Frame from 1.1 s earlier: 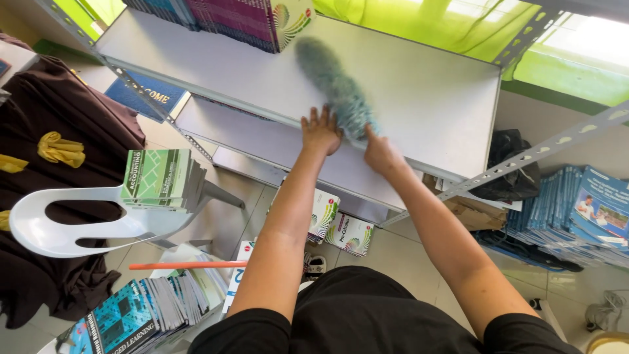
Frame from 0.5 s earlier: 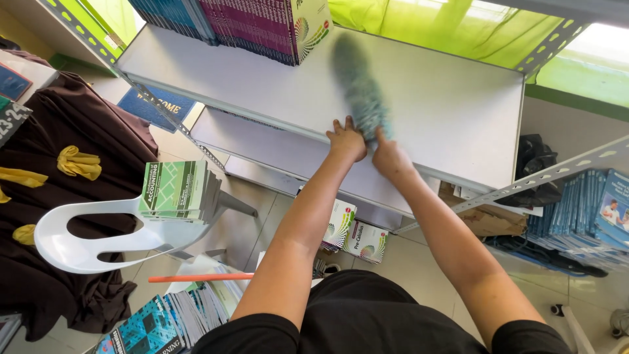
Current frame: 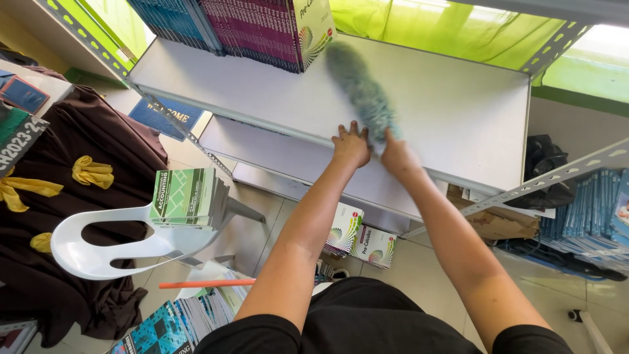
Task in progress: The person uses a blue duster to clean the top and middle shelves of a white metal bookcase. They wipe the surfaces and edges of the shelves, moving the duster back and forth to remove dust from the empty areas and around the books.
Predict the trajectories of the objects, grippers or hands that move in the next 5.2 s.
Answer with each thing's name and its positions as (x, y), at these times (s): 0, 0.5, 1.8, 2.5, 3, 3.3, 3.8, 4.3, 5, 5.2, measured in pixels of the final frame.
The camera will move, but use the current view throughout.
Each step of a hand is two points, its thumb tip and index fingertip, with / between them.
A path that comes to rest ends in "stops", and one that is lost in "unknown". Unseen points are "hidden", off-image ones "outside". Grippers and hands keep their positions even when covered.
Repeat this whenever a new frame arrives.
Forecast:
blue fluffy duster: (366, 96) (440, 98) (464, 124) (482, 143) (424, 123) (357, 122) (284, 129) (233, 101) (182, 105) (212, 110)
left hand: (368, 150)/(362, 132) (364, 147)/(362, 127) (421, 174)/(418, 154) (425, 174)/(422, 154) (384, 158)/(371, 138) (327, 142)/(307, 130) (282, 146)/(272, 135) (254, 136)/(238, 127) (253, 138)/(238, 127) (253, 141)/(237, 133)
right hand: (388, 153)/(388, 128) (433, 153)/(436, 129) (462, 169)/(468, 157) (470, 194)/(475, 179) (433, 171)/(433, 158) (390, 173)/(386, 155) (335, 163)/(326, 147) (286, 124)/(274, 112) (230, 130)/(222, 110) (271, 131)/(256, 116)

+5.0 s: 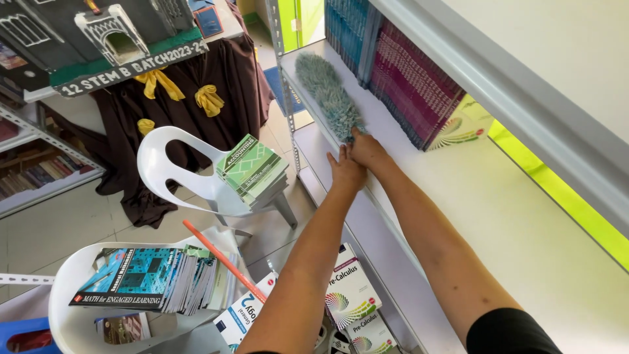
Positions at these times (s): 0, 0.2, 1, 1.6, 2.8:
blue fluffy duster: (333, 102) (351, 122) (522, 256) (581, 279) (619, 343)
left hand: (364, 166)/(358, 147) (361, 168)/(353, 151) (482, 271)/(479, 241) (493, 285)/(498, 252) (492, 278)/(496, 247)
right hand: (352, 147)/(357, 126) (382, 173)/(380, 151) (515, 331)/(525, 312) (538, 329)/(560, 311) outside

